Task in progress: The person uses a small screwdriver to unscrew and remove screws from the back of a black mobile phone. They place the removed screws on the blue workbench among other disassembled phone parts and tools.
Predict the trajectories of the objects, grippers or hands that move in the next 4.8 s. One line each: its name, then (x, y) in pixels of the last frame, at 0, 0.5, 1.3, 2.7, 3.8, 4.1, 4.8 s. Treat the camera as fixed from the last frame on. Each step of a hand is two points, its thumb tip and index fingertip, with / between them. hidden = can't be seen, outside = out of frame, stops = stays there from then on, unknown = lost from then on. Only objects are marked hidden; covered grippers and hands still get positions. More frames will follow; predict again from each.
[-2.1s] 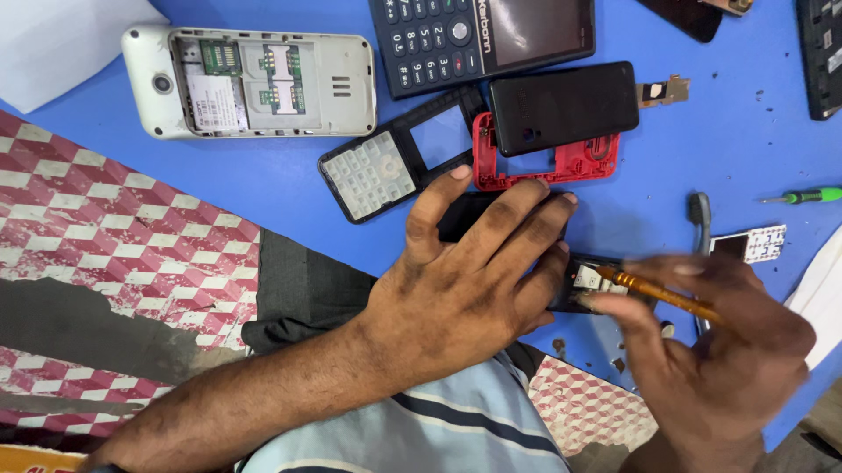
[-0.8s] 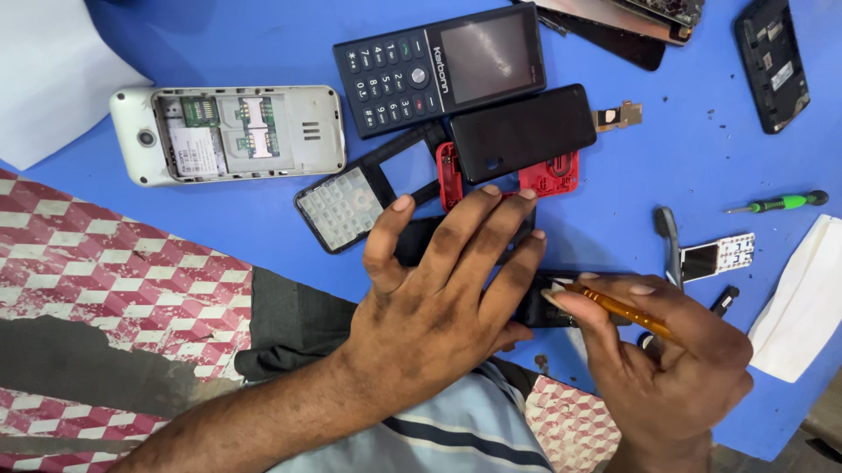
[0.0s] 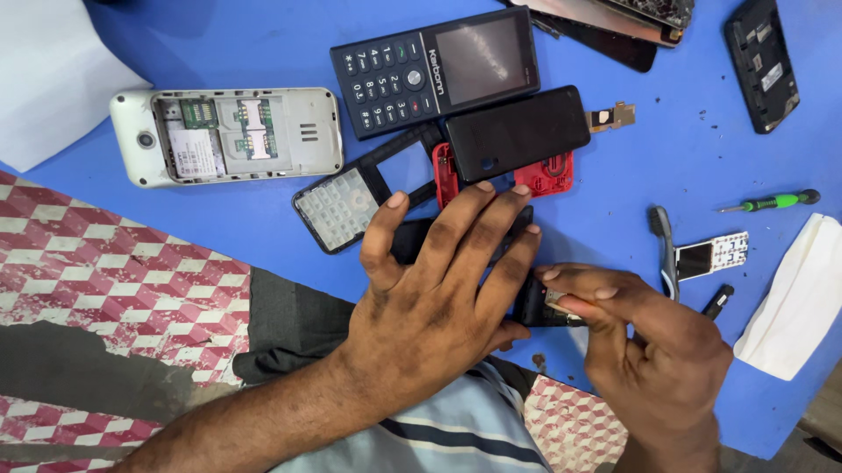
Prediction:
gold precision screwdriver: (595, 302) (616, 305) (613, 301) (713, 362) (713, 385) (719, 384) (675, 411)
left hand: (520, 341)/(521, 239) (517, 339)/(520, 244) (521, 338)/(526, 245) (541, 310)/(556, 305) (670, 274)/(731, 248) (750, 211)/(756, 208) (735, 167)/(723, 169)
right hand: (588, 289)/(600, 287) (579, 300)/(633, 290) (600, 286)/(619, 278) (714, 346)/(690, 326) (697, 368)/(752, 384) (700, 363)/(763, 390) (661, 389)/(655, 380)

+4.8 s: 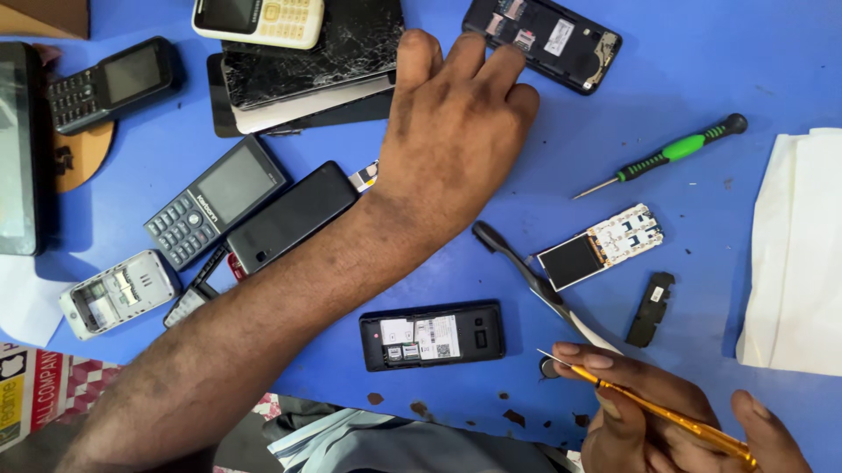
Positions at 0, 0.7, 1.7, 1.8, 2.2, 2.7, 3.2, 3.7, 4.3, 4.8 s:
gold precision screwdriver: (651, 409) (658, 399) (576, 460) (586, 459) (572, 457) (582, 453) (548, 452) (573, 447) (573, 447) (562, 465)
left hand: (505, 108)/(493, 119) (468, 252)/(455, 246) (394, 416)/(357, 381) (390, 418)/(353, 383) (384, 422)/(342, 389) (386, 418)/(341, 388) (387, 412)/(343, 382) (387, 410)/(342, 384) (385, 410)/(340, 385) (395, 418)/(355, 396)
right hand: (616, 382)/(613, 371) (632, 386)/(674, 365) (565, 426)/(536, 414) (568, 433)/(539, 419) (577, 447)/(537, 424) (564, 441)/(537, 413) (533, 430)/(504, 405) (562, 437)/(531, 414) (564, 438)/(530, 412) (599, 445)/(533, 421)

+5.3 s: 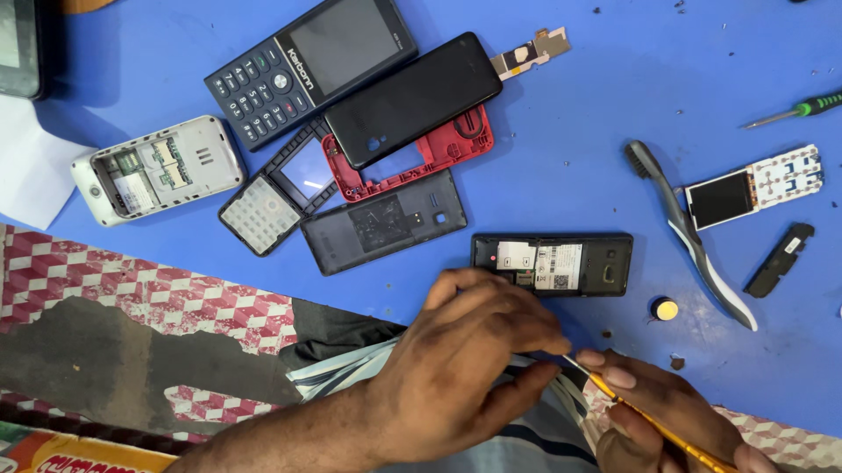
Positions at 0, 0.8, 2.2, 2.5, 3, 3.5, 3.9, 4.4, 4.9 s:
gold precision screwdriver: (658, 424) (675, 395) (631, 355) (619, 353) (619, 351) (593, 351) (579, 342) (550, 343) (546, 330)
left hand: (552, 372)/(553, 338) (548, 357)/(577, 312) (460, 294)/(456, 244) (449, 283)/(453, 245) (446, 282)/(449, 244) (449, 280)/(447, 244) (444, 281)/(449, 244) (432, 280)/(434, 240) (429, 279)/(425, 235)
right hand: (727, 410)/(615, 378) (732, 399)/(663, 345) (608, 335)/(713, 341) (604, 335)/(682, 330) (604, 339)/(669, 331) (577, 331)/(631, 341) (561, 324)/(629, 329) (528, 311)/(549, 303) (525, 330)/(566, 299)

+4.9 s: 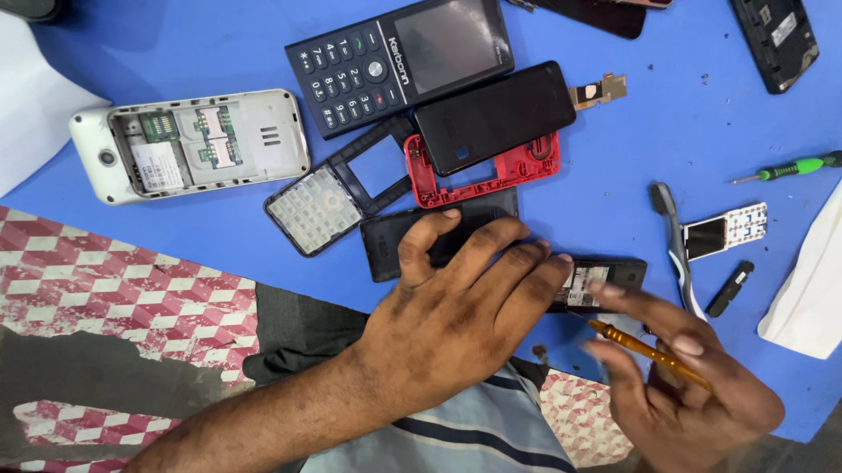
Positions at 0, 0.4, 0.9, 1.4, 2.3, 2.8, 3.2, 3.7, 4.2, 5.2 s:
gold precision screwdriver: (645, 349) (658, 349) (635, 346) (623, 340) (628, 349) (662, 361) (623, 344) (621, 331) (601, 335) (605, 333)
left hand: (540, 298)/(553, 256) (536, 297)/(554, 255) (535, 304)/(554, 266) (541, 315)/(555, 270) (534, 328)/(562, 272) (539, 332)/(567, 275) (536, 329)/(566, 275) (538, 317)/(564, 276) (535, 319)/(560, 279) (538, 308)/(552, 280)
right hand: (607, 348)/(680, 324) (608, 338)/(701, 326) (623, 343)/(667, 335) (604, 329)/(629, 327) (619, 353)/(640, 341) (615, 348)/(679, 341) (673, 406)/(650, 368) (665, 393)/(657, 367) (670, 399)/(653, 360) (666, 388)/(647, 352)

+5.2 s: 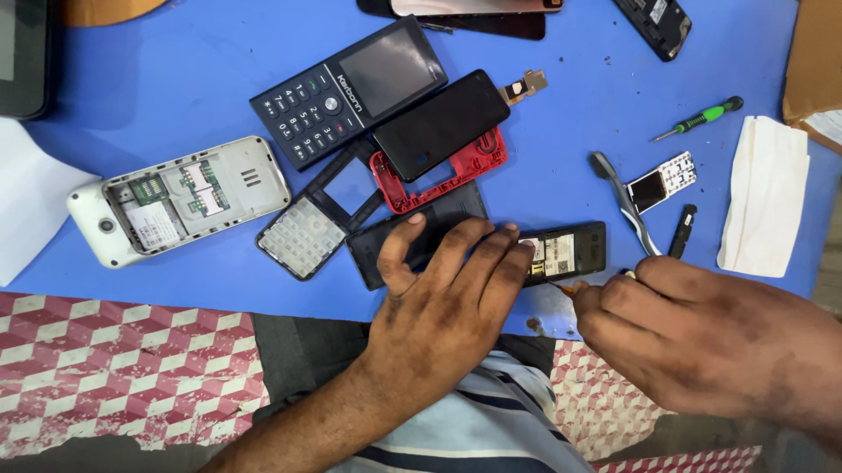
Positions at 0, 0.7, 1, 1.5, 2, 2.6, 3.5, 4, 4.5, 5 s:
gold precision screwdriver: (571, 290) (575, 288) (581, 289) (575, 291) (694, 282) (695, 353) (568, 344) (666, 345) (630, 361) (615, 364)
left hand: (508, 277)/(512, 250) (508, 277)/(514, 251) (506, 278)/(513, 249) (508, 276)/(512, 253) (509, 279)/(515, 251) (524, 287)/(538, 271) (531, 288)/(542, 281) (528, 288)/(539, 275) (531, 275)/(532, 252) (526, 266)/(527, 236)
right hand: (630, 321)/(607, 295) (643, 322)/(608, 297) (610, 328)/(615, 306) (623, 324)/(605, 299) (699, 311)/(691, 293) (728, 337)/(687, 337) (562, 335)/(558, 300) (674, 348)/(661, 318) (661, 383)/(646, 347) (618, 392)/(620, 350)

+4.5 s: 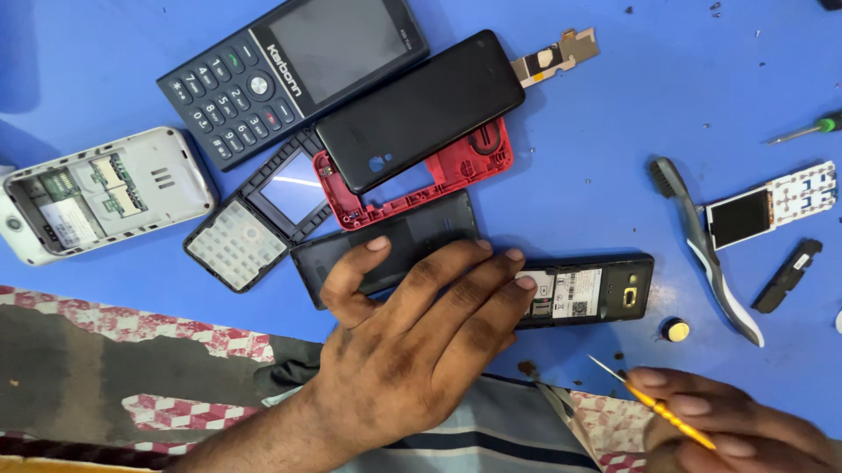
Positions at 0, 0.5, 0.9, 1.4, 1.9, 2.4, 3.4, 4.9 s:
gold precision screwdriver: (668, 417) (645, 414) (643, 412) (624, 383) (600, 369) (584, 361) (576, 360) (589, 364)
left hand: (512, 315)/(514, 289) (501, 307)/(505, 270) (497, 308)/(501, 271) (494, 316)/(496, 280) (482, 322)/(485, 281) (472, 322)/(476, 283) (478, 328)/(480, 290) (470, 331)/(473, 294)
right hand: (704, 458)/(698, 410) (639, 445)/(656, 403) (645, 431)/(643, 388) (621, 410)/(642, 387) (642, 400)/(635, 372) (645, 409)/(621, 356) (632, 417)/(608, 367) (637, 425)/(617, 359)

